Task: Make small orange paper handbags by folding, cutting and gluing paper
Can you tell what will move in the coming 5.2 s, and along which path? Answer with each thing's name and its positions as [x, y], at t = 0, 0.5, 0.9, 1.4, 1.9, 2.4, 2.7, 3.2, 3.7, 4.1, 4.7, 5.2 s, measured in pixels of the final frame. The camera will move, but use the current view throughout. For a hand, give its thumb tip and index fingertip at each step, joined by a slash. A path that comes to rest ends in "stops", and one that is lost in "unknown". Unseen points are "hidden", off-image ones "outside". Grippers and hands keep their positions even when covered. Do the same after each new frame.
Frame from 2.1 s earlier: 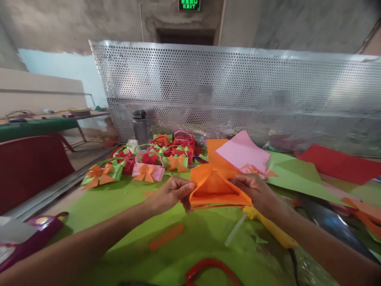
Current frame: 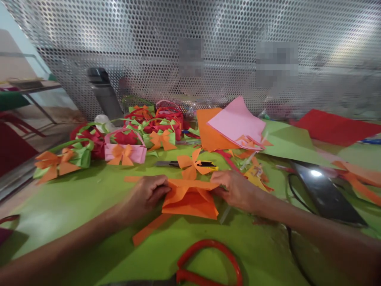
folded orange paper handbag: [190, 198] [193, 196] [198, 194] [197, 195] [203, 189] [198, 186] [204, 191] [203, 196] [202, 200] [202, 196] stops
left hand: [171, 186]/[162, 198] [169, 191]/[167, 200] [170, 198]/[166, 203] [176, 205]/[175, 204] [178, 201]/[169, 210] [186, 196]/[182, 206] [190, 199]/[185, 211] [194, 207]/[187, 216] [195, 211]/[187, 228] [192, 210]/[181, 225] [190, 212]/[181, 228] [193, 213]/[186, 228]
right hand: [213, 189]/[210, 196] [217, 189]/[217, 198] [227, 193]/[214, 195] unknown

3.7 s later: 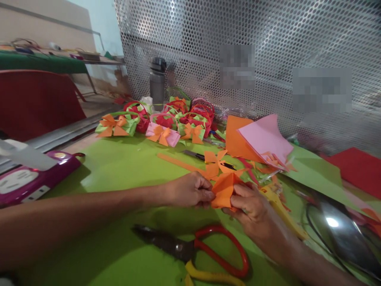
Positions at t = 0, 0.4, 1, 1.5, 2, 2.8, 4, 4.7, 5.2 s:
left hand: [218, 197]/[207, 208] [214, 196]/[203, 204] [211, 198]/[203, 206] [215, 199]/[207, 208] [213, 199]/[208, 208] [204, 201]/[206, 212] [207, 201]/[208, 207] [207, 199]/[205, 206] [204, 201]/[204, 209]
right hand: [227, 202]/[237, 220] [224, 202]/[235, 220] [221, 205]/[222, 214] [224, 205]/[229, 216] [222, 206]/[222, 215] [223, 205]/[221, 215] [222, 209]/[221, 219] [233, 210]/[231, 224] [232, 211]/[228, 224]

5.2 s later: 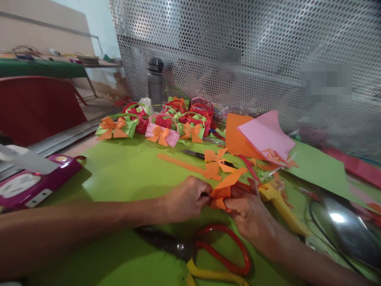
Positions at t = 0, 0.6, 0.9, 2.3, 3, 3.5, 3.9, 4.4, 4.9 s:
folded orange paper handbag: [223, 193] [229, 192] [227, 190] [226, 189] [233, 205] [229, 186] [229, 183] [228, 188] [228, 189]
left hand: [204, 200]/[204, 208] [214, 219]/[210, 209] [210, 206]/[207, 207] [217, 203]/[209, 207] [220, 207]/[218, 215] [221, 193]/[220, 193] [218, 189]/[219, 192] [218, 191]/[220, 204] [212, 191]/[219, 201]
right hand: [233, 209]/[229, 222] [230, 206]/[221, 217] [224, 202]/[222, 215] [231, 196]/[227, 192] [226, 201]/[233, 207] [245, 191]/[235, 197] [243, 191]/[234, 198] [236, 198]/[228, 202] [239, 201]/[231, 207]

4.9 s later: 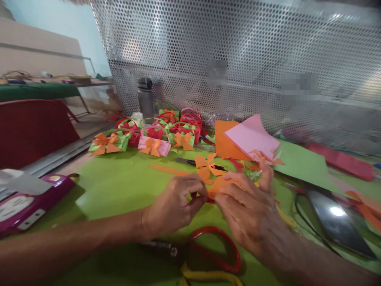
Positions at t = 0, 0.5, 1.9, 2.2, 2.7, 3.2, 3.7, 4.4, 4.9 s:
folded orange paper handbag: [215, 191] [214, 191] [213, 190] [214, 189] [207, 164] [208, 186] [204, 176] [205, 181] [207, 183]
left hand: [201, 195]/[207, 203] [201, 194]/[205, 204] [206, 194]/[207, 202] [199, 184]/[200, 191] [190, 172]/[193, 164] [191, 175]/[187, 176] [195, 181]/[194, 181] [195, 177]/[196, 171] [196, 186]/[215, 157]
right hand: [224, 200]/[219, 207] [225, 200]/[217, 207] [232, 203]/[218, 206] [228, 191]/[221, 174] [242, 164]/[231, 154] [227, 214]/[224, 164] [217, 200]/[223, 162] [225, 188]/[226, 191] [222, 188]/[224, 195]

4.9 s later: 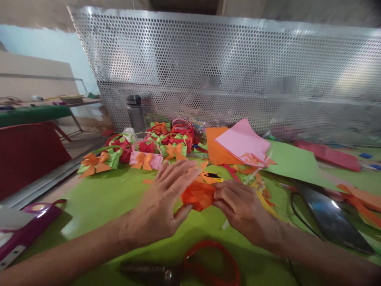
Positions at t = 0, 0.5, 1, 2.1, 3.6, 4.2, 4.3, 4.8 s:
left hand: [187, 199]/[201, 169] [195, 183]/[211, 172] [193, 183]/[203, 189] [198, 188]/[207, 192] [198, 192]/[206, 195] [193, 187]/[207, 191] [194, 187]/[209, 191] [200, 190]/[205, 196]
right hand: [213, 198]/[216, 206] [215, 195]/[219, 204] [217, 194]/[218, 201] [215, 196]/[209, 194] [214, 198]/[212, 199] [212, 199]/[209, 194] [214, 199]/[209, 196] [213, 197]/[212, 196]

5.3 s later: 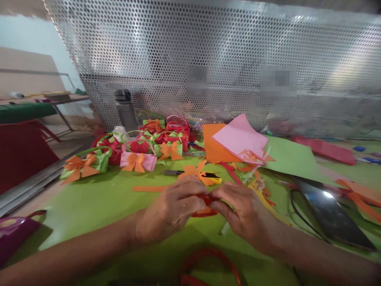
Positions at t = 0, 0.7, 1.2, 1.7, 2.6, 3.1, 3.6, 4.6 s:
folded orange paper handbag: [205, 207] [206, 206] [206, 210] [204, 204] [203, 205] [200, 199] [203, 208] [202, 211]
left hand: [201, 204]/[209, 213] [197, 194]/[207, 207] [200, 199]/[207, 211] [199, 194]/[205, 206] [198, 194]/[203, 205] [191, 190]/[201, 197] [195, 195]/[204, 207] [198, 198]/[204, 211]
right hand: [210, 202]/[210, 206] [224, 204]/[216, 211] [223, 207]/[219, 220] [220, 194]/[209, 193] [207, 210]/[205, 207] [206, 217]/[204, 189] [211, 211]/[203, 207] [207, 213]/[206, 215]

